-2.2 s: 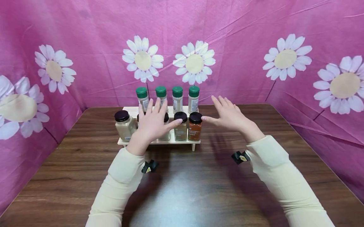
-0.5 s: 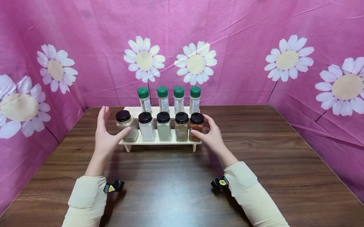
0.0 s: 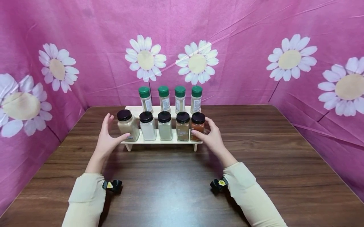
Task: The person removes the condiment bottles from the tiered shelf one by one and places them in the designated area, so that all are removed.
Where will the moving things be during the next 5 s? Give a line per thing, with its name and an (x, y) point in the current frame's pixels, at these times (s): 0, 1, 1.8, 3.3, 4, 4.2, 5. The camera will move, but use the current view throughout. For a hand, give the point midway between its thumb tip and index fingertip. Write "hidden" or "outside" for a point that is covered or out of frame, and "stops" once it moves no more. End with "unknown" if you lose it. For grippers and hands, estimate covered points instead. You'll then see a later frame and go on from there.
black-lidded jar of red spice: (197, 127) (197, 127) (204, 126) (212, 118) (206, 112) stops
left hand: (120, 124) (131, 136) stops
right hand: (200, 125) (201, 126) (208, 125) (216, 115) (210, 109) stops

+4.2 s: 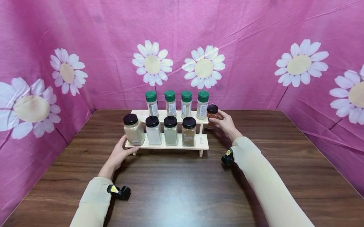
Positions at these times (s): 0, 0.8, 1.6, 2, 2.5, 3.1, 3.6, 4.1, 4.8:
right hand: (215, 114) (213, 114) (215, 113) (216, 114) (221, 115) (227, 118) (226, 122) (213, 129) (195, 130)

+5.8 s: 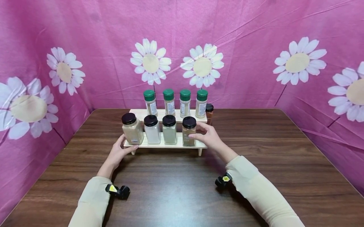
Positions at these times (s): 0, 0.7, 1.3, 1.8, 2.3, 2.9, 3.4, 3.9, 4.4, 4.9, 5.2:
black-lidded jar of brown spice: (189, 131) (210, 133) (224, 130) (227, 124) (228, 118) stops
right hand: (193, 130) (216, 132) (230, 128) (233, 122) (234, 115) (235, 114) (235, 114) (236, 114) (237, 114) (237, 112) (240, 115)

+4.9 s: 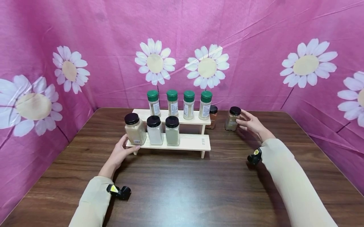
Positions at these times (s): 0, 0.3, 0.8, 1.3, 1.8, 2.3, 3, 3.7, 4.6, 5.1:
right hand: (242, 115) (245, 117) (247, 121) (244, 127) (230, 128) (205, 129) (186, 130) (177, 130) (174, 130) (174, 130)

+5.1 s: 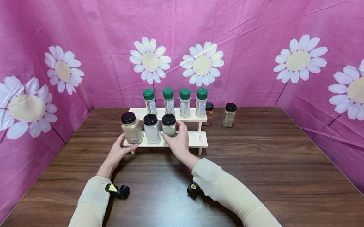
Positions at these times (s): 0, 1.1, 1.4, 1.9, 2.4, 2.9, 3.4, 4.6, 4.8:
black-lidded jar of pale green spice: (169, 129) (178, 133) (188, 135) (204, 137) (218, 138) (231, 137) (240, 133) (250, 120) (250, 118)
right hand: (171, 128) (180, 133) (190, 135) (206, 137) (222, 138) (236, 137) (244, 132) (255, 119) (255, 118)

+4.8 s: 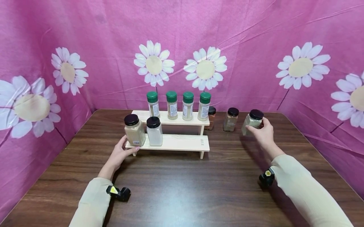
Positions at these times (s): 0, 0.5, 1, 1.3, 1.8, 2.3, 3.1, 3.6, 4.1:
right hand: (258, 123) (259, 121) (259, 121) (258, 121) (259, 121) (259, 122) (264, 122) (259, 125) (242, 131)

